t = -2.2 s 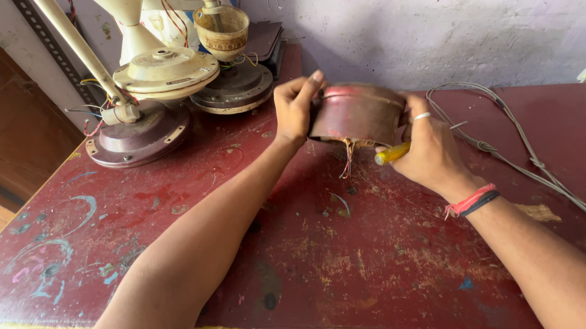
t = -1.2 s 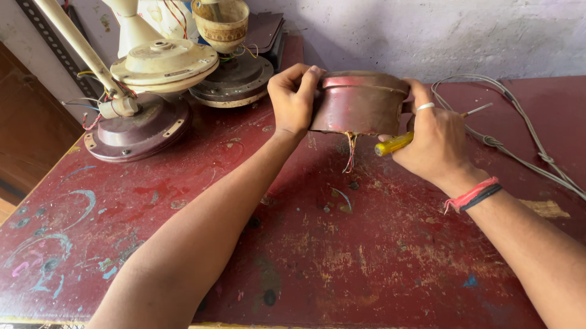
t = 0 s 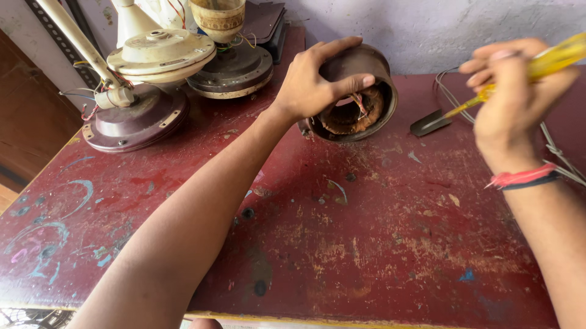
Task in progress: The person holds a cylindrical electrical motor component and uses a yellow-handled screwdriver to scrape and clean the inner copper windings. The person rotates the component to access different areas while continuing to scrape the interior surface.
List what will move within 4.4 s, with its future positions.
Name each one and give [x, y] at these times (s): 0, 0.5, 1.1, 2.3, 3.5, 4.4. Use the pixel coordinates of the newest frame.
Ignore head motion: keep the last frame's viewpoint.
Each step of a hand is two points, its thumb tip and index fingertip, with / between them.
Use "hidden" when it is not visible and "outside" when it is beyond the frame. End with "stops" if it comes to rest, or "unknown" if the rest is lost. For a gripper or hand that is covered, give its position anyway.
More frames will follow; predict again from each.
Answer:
cylindrical motor housing with copper windings: [353, 99] [346, 85] [337, 80] [345, 80] [335, 89] [343, 82]
yellow-handled screwdriver: [526, 73] [463, 85] [412, 117] [418, 119] [413, 114] [376, 151]
left hand: [370, 85]/[356, 38] [355, 51]/[334, 30] [329, 35]/[313, 37] [341, 40]/[322, 31] [332, 45]/[334, 36] [305, 43]/[321, 41]
right hand: [507, 53]/[488, 55] [472, 53]/[454, 76] [394, 102]/[388, 115] [398, 112]/[396, 114] [404, 124]/[397, 112] [360, 157]/[356, 146]

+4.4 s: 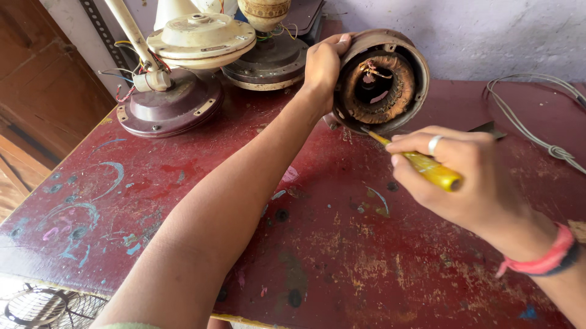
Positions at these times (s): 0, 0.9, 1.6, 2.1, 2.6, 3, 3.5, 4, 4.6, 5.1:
yellow-handled screwdriver: [417, 160] [401, 166] [404, 159] [409, 166] [394, 164] [408, 160] [400, 163] [406, 161] [420, 158] [421, 153]
left hand: [343, 38]/[360, 37] [345, 38]/[358, 39] [347, 40]/[359, 41] [343, 41]/[358, 40] [338, 42]/[353, 42] [333, 45]/[349, 43] [334, 44]/[348, 41] [332, 45]/[348, 43] stops
right hand: [398, 164]/[394, 152] [385, 157]/[383, 151] [388, 154]/[388, 149] [387, 158]/[386, 151] [380, 167]/[381, 157] [390, 156]/[387, 148] [386, 162]/[384, 154] [393, 160]/[389, 154] [401, 155]/[396, 150] [414, 160]/[408, 151]

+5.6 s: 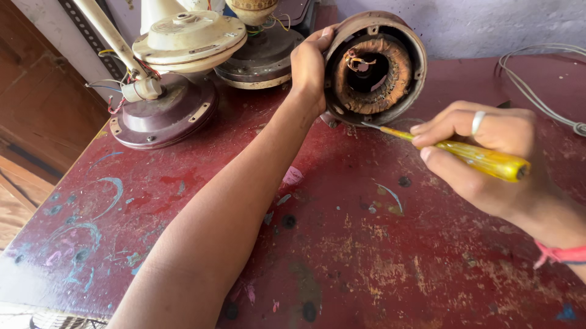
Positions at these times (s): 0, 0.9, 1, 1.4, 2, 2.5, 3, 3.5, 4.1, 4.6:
yellow-handled screwdriver: [449, 149] [423, 156] [422, 149] [410, 146] [405, 148] [419, 149] [405, 140] [417, 149] [419, 142] [427, 135]
right hand: [421, 147]/[415, 146] [404, 153]/[399, 145] [405, 150]/[402, 142] [396, 155]/[393, 140] [385, 153]/[385, 139] [394, 147]/[395, 137] [390, 146]/[388, 130] [394, 146]/[394, 135] [393, 144]/[391, 131] [405, 138]/[402, 127]

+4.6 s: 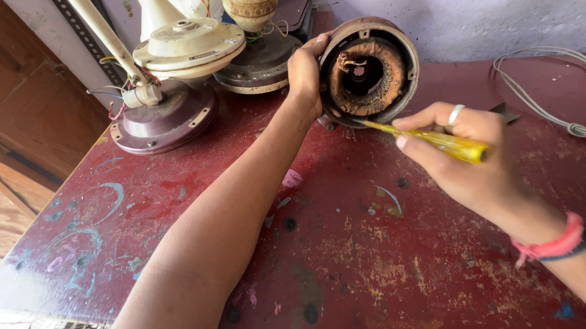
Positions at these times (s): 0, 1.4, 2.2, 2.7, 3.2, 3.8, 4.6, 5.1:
yellow-handled screwdriver: [425, 138] [417, 146] [419, 147] [427, 147] [409, 147] [419, 139] [413, 131] [403, 138]
right hand: [404, 141]/[400, 130] [397, 148]/[395, 135] [397, 150]/[392, 138] [405, 149]/[401, 137] [389, 152]/[385, 137] [399, 143]/[390, 127] [398, 133]/[388, 119] [388, 139]/[384, 125]

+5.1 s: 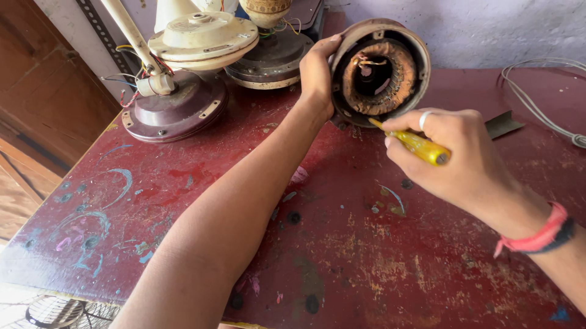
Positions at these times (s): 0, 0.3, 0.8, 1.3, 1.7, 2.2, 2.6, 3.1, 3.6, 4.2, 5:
cylindrical motor housing with copper windings: [379, 73] [383, 74] [397, 73] [416, 72] [416, 72] [415, 74] [411, 72] [412, 74] [407, 77] [383, 82] [373, 77]
yellow-handled screwdriver: [408, 141] [407, 140] [421, 154] [444, 164] [431, 172] [436, 173] [427, 170] [418, 155] [453, 161] [453, 152] [446, 124]
left hand: [334, 36]/[344, 35] [337, 38]/[346, 36] [350, 34]/[355, 31] [381, 25]/[381, 22] [385, 20]/[381, 18] [384, 25]/[381, 23] [379, 22]/[378, 22] [378, 25]/[375, 26] [369, 29]/[372, 31] [341, 35]/[360, 36] [328, 37]/[344, 39]
right hand: [393, 141]/[390, 127] [392, 145]/[390, 129] [401, 145]/[404, 138] [428, 177]/[421, 152] [416, 183]/[408, 161] [421, 176]/[415, 160] [409, 170]/[407, 154] [405, 161]/[401, 147] [427, 152]/[421, 144] [427, 146]/[426, 139] [453, 129]/[445, 119]

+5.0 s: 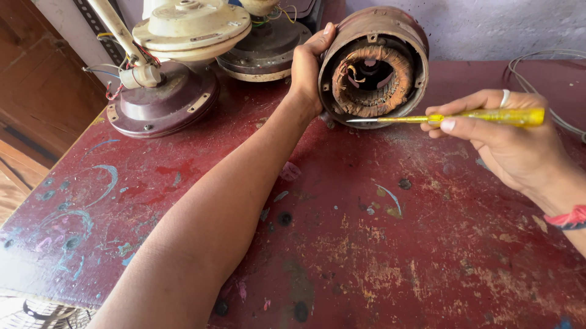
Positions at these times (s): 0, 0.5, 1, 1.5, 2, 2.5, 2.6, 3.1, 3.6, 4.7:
yellow-handled screwdriver: [449, 119] [442, 117] [446, 115] [432, 115] [448, 113] [432, 114] [432, 113] [444, 112] [450, 114] [453, 136]
left hand: [327, 25]/[344, 28] [321, 28]/[339, 29] [318, 27]/[336, 32] stops
right hand: [456, 125]/[448, 113] [456, 121]/[446, 111] [448, 122]/[438, 114] [447, 120]/[439, 112] [450, 121]/[444, 115] [442, 118]/[436, 110] [444, 120]/[436, 111] [447, 119]/[440, 110] [455, 116]/[450, 109] [429, 139]/[433, 135]

